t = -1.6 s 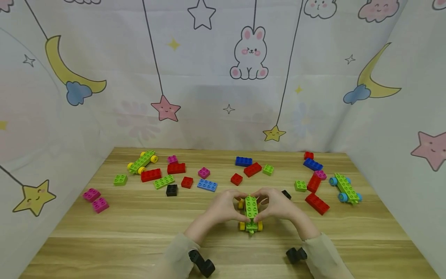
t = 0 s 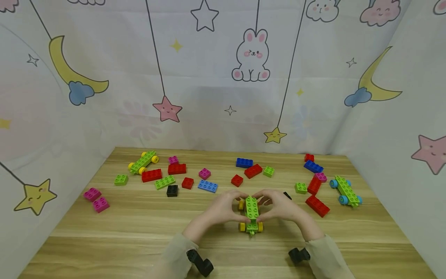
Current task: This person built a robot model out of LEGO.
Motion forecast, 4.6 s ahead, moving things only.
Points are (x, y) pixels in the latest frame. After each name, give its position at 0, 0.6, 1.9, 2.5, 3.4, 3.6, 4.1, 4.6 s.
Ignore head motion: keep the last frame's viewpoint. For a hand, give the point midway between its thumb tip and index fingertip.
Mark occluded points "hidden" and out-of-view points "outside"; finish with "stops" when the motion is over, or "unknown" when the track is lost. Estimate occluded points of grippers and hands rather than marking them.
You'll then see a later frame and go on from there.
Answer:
right hand: (250, 207) (249, 207) (250, 194) (241, 179) (234, 177) stops

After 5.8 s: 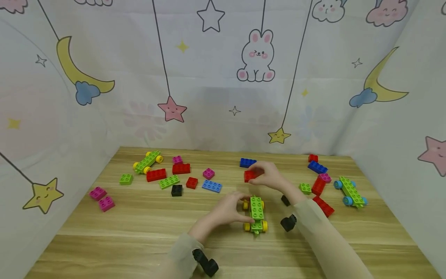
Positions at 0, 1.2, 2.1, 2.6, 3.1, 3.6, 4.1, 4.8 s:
red 2x2 LEGO brick: (249, 176) (259, 194) (258, 199) stops
right hand: (244, 176) (253, 193) (252, 197) stops

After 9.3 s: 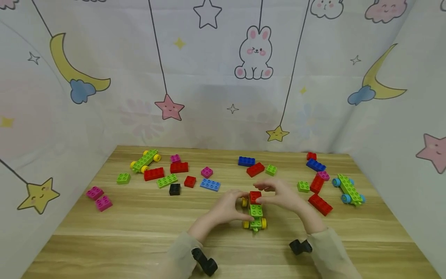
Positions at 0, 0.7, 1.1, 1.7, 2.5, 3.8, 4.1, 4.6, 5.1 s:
lime green 2x4 LEGO plate: (256, 207) (257, 207) (261, 205) (270, 201) stops
green LEGO car base with yellow wheels: (254, 215) (255, 216) (260, 213) (268, 209) stops
red 2x2 LEGO brick: (256, 198) (257, 197) (261, 195) (270, 191) stops
left hand: (248, 205) (250, 205) (254, 202) (263, 198) (265, 198) (208, 181) (175, 170) (144, 156) (142, 155)
right hand: (250, 191) (248, 196) (253, 193) (264, 189) (266, 189) stops

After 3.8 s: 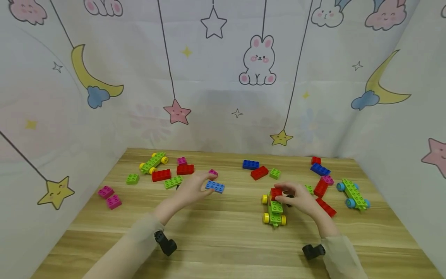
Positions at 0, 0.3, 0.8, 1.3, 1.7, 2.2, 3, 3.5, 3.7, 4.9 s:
green LEGO car base with yellow wheels: (153, 163) (153, 163) (153, 163) (153, 163) (153, 163) (154, 161) (154, 157) (155, 154) (159, 155) (205, 182)
left hand: (213, 183) (181, 171) (152, 158) (150, 157) (149, 158) (152, 159) (152, 157) (154, 154) (157, 155) (203, 183)

